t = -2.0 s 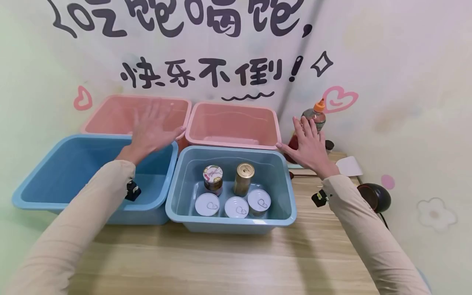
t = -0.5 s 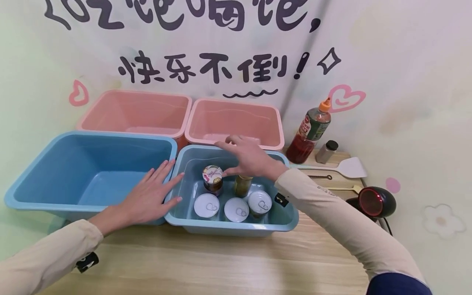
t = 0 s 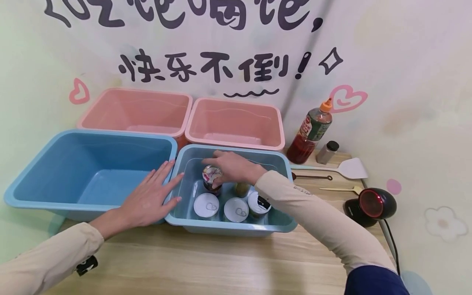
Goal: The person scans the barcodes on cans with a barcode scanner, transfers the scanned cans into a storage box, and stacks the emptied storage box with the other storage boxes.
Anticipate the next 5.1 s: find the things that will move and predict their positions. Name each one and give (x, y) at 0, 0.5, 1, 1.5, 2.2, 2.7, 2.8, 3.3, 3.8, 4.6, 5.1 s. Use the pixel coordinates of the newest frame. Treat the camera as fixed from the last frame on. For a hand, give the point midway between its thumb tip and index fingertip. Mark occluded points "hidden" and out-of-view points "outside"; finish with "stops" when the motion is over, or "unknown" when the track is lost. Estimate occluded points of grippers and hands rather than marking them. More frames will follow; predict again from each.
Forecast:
pink-labeled drink can with patterned lid: (212, 179) (211, 182) (211, 184) (211, 184) (213, 171) (232, 156) (238, 152) (274, 144) (321, 152) (352, 189) (360, 200)
left hand: (182, 186) (182, 187) (181, 187) (180, 187) (180, 187) (180, 188) (180, 187) (180, 186) (182, 160) (183, 160) unknown
right hand: (206, 174) (199, 175) (202, 178) (203, 178) (209, 163) (232, 147) (238, 144) (277, 133) (326, 144) (355, 185) (366, 196)

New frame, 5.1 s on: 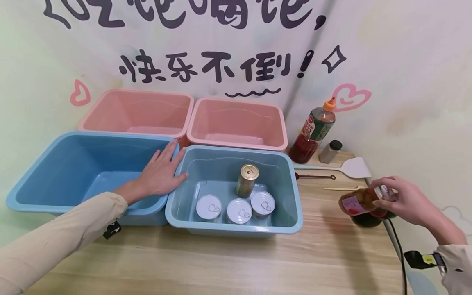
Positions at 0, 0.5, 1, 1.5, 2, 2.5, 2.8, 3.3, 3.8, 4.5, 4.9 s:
pink-labeled drink can with patterned lid: (364, 201) (369, 202) (373, 202) (368, 201) (368, 185) (323, 140) (299, 126) (271, 119) (236, 109) (194, 104) (183, 107)
right hand: (370, 197) (377, 199) (383, 200) (377, 199) (373, 179) (326, 129) (299, 113) (268, 105) (233, 95) (187, 91) (176, 94)

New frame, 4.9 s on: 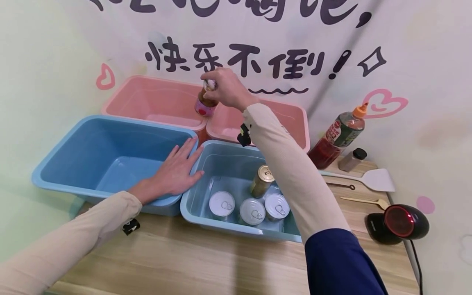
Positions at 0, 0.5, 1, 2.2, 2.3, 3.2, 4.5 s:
pink-labeled drink can with patterned lid: (207, 100) (195, 110) (193, 115) (188, 117) (188, 117) (186, 119) (186, 123)
right hand: (201, 87) (188, 97) (184, 111) (181, 116) (181, 117) (181, 117) (183, 122)

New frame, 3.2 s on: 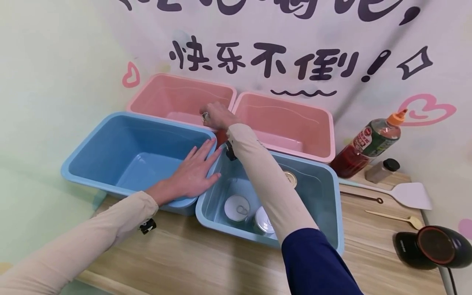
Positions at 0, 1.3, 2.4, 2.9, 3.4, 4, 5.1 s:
yellow drink can with gold lid: (291, 180) (291, 180) (291, 180) (291, 180) (291, 180) (287, 191) (294, 187)
right hand: (201, 117) (203, 122) (222, 113) (248, 135) (273, 176) (277, 185) (286, 178)

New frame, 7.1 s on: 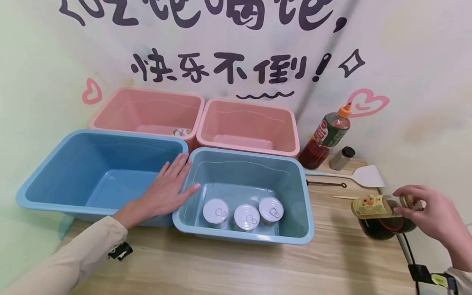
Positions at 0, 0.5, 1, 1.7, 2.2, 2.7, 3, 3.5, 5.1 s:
yellow drink can with gold lid: (383, 206) (388, 211) (390, 212) (389, 213) (388, 217) (389, 216) (388, 216) (376, 184) (281, 113)
right hand: (392, 203) (394, 212) (401, 208) (406, 199) (406, 202) (408, 202) (407, 200) (395, 172) (283, 98)

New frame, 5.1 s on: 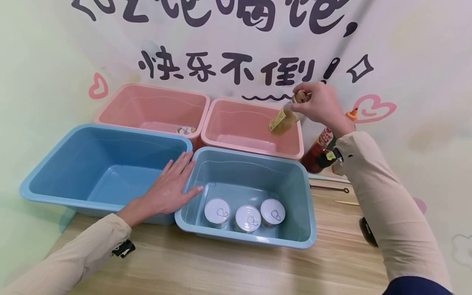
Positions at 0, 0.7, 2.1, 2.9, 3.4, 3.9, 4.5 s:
yellow drink can with gold lid: (288, 116) (252, 106) (194, 104) (190, 113) (189, 117) stops
right hand: (290, 101) (250, 91) (190, 95) (183, 105) (183, 111) stops

